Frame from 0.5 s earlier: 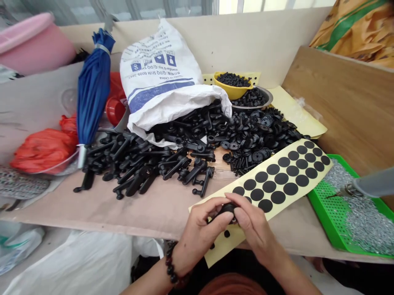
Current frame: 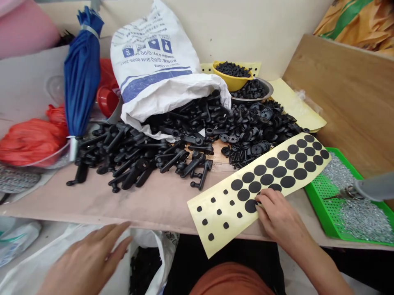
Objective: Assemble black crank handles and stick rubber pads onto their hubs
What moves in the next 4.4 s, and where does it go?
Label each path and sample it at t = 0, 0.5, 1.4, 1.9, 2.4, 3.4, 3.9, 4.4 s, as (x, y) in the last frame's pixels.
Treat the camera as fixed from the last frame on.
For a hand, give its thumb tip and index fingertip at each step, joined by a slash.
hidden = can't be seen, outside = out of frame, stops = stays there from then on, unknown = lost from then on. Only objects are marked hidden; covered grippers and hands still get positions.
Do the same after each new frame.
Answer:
black crank handle: (192, 166) (192, 166) (192, 166) (211, 164) (233, 192) (233, 192) (231, 193) (221, 193)
round black rubber pad: (251, 206) (251, 206) (235, 210) (253, 201) (252, 185) (245, 188) (243, 188) (231, 192)
left hand: (143, 236)/(145, 220) (240, 226)/(243, 214) (224, 211)/(230, 205) (208, 170)/(215, 160) (230, 194)/(241, 185) (233, 194)/(243, 184) (238, 194)/(240, 192) (228, 194)/(228, 191)
right hand: (260, 204)/(255, 202) (251, 206)/(246, 206) (248, 213)/(251, 223) (260, 203)/(260, 213) (253, 191)/(256, 200) (249, 192)/(254, 200) (246, 194)/(249, 202) (247, 187)/(237, 180)

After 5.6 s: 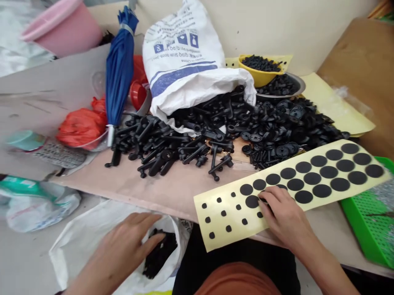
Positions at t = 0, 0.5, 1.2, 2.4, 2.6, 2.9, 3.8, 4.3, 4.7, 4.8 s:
yellow backing sheet of round pads: (289, 188) (276, 192) (287, 188) (289, 192) stops
black crank handle: (220, 166) (220, 166) (220, 166) (233, 161) (244, 182) (246, 192) (246, 196) stops
round black rubber pad: (252, 202) (252, 202) (252, 202) (258, 207) (268, 198) (263, 199) (256, 199) stops
left hand: (167, 231)/(171, 217) (257, 234)/(252, 216) (258, 230)/(255, 205) (224, 164)/(232, 158) (232, 183)/(242, 179) (243, 199)/(252, 185) (243, 203)/(260, 196) (243, 203)/(258, 200) (246, 201)/(258, 196) (249, 200)/(258, 196)
right hand: (264, 201)/(260, 198) (259, 205)/(257, 201) (262, 199)/(258, 201) (272, 207)/(275, 215) (281, 200)/(283, 209) (275, 198)/(278, 208) (268, 197)/(272, 206) stops

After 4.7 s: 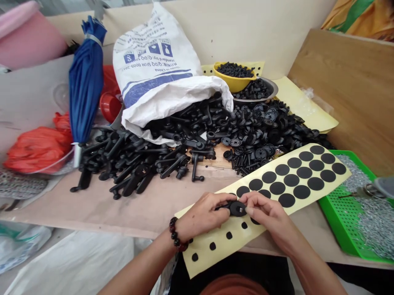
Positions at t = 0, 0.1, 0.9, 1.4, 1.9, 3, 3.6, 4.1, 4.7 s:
yellow backing sheet of round pads: (267, 197) (267, 197) (267, 197) (267, 197) (267, 197) (263, 200) (264, 200) (264, 201) (264, 206)
black crank handle: (227, 207) (227, 207) (221, 211) (220, 215) (225, 227) hidden hidden hidden hidden
round black rubber pad: (238, 209) (238, 209) (233, 209) (228, 212) (231, 215) hidden hidden hidden hidden
black crank handle: (195, 167) (195, 167) (195, 167) (195, 167) (195, 167) (195, 167) (195, 167) (195, 167) (200, 176)
left hand: (226, 213)/(239, 204) (230, 211)/(240, 204) (228, 211)/(234, 198) (229, 217)/(232, 200) (231, 216)/(236, 202) (161, 240)/(166, 221) (231, 220)/(230, 204) (230, 218)/(230, 205) (198, 175)/(200, 168)
right hand: (246, 207)/(252, 216) (246, 207)/(252, 216) (240, 207)/(244, 213) (237, 214)/(231, 208) (240, 214)/(231, 212) (240, 196)/(234, 196) (239, 198)/(235, 200) (237, 200)/(236, 206) (239, 209)/(239, 215)

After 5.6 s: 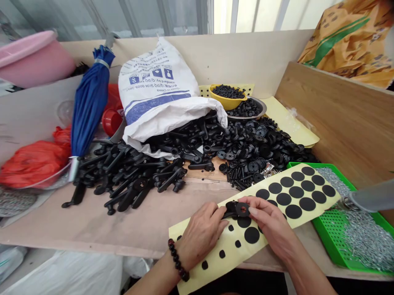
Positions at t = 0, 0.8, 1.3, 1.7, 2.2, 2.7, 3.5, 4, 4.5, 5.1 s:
black crank handle: (229, 211) (226, 216) (225, 217) (225, 216) (224, 217) (219, 225) (211, 234) hidden hidden hidden
round black rubber pad: (243, 210) (238, 217) (236, 217) (235, 217) (234, 218) (227, 225) (215, 232) hidden hidden hidden
left hand: (224, 221)/(227, 215) (224, 223)/(232, 209) (224, 223)/(233, 208) (227, 221)/(233, 209) (229, 219)/(234, 210) (228, 227)/(233, 217) (220, 233)/(224, 222) (131, 266)/(135, 247) (236, 259)/(237, 237) (243, 260)/(243, 233)
right hand: (248, 208)/(253, 214) (245, 215)/(251, 222) (242, 215)/(249, 222) (242, 215)/(248, 222) (241, 215)/(246, 222) (233, 224)/(238, 229) (220, 231)/(208, 219) (259, 235)/(255, 234) (249, 230)/(245, 229) (251, 229)/(249, 235)

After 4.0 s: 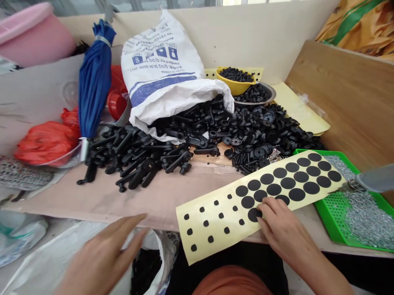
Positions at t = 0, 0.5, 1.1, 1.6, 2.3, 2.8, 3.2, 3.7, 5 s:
black crank handle: (178, 162) (178, 162) (178, 162) (178, 162) (188, 154) (224, 179) (236, 199) (235, 202) (233, 203)
round black rubber pad: (254, 215) (254, 215) (254, 215) (240, 210) (247, 211) (262, 199) (252, 197) (247, 199) (243, 200)
left hand: (144, 233)/(147, 218) (239, 233)/(241, 214) (246, 234)/(247, 211) (245, 235)/(244, 218) (191, 163)/(192, 153) (230, 186)/(232, 172) (234, 210)/(244, 190) (236, 211)/(249, 196) (241, 203)/(242, 200)
right hand: (262, 214)/(258, 213) (253, 209)/(248, 209) (255, 209)/(252, 213) (250, 214)/(254, 223) (258, 212)/(259, 221) (264, 202)/(267, 209) (256, 199)/(261, 207) (251, 200)/(257, 208) (246, 203)/(250, 209)

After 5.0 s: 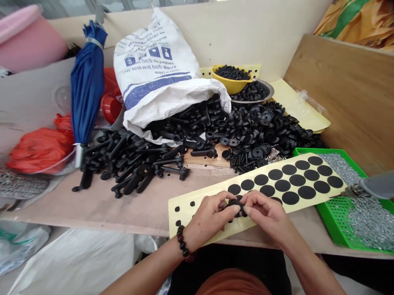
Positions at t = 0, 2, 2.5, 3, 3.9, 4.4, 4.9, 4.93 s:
yellow backing sheet of round pads: (259, 197) (257, 196) (250, 194) (250, 194) (250, 194) (252, 197) stops
black crank handle: (174, 170) (174, 170) (174, 170) (174, 170) (174, 170) (184, 172) (187, 179) (187, 179)
round black rubber pad: (233, 201) (233, 201) (233, 201) (233, 201) (219, 202) (222, 202) (228, 207) (228, 207)
left hand: (239, 208)/(240, 203) (224, 235)/(231, 217) (221, 224)/(225, 210) (227, 217)/(229, 204) (216, 214)/(221, 204) (186, 178)/(186, 167) (190, 182)/(189, 180) (191, 182)/(189, 180)

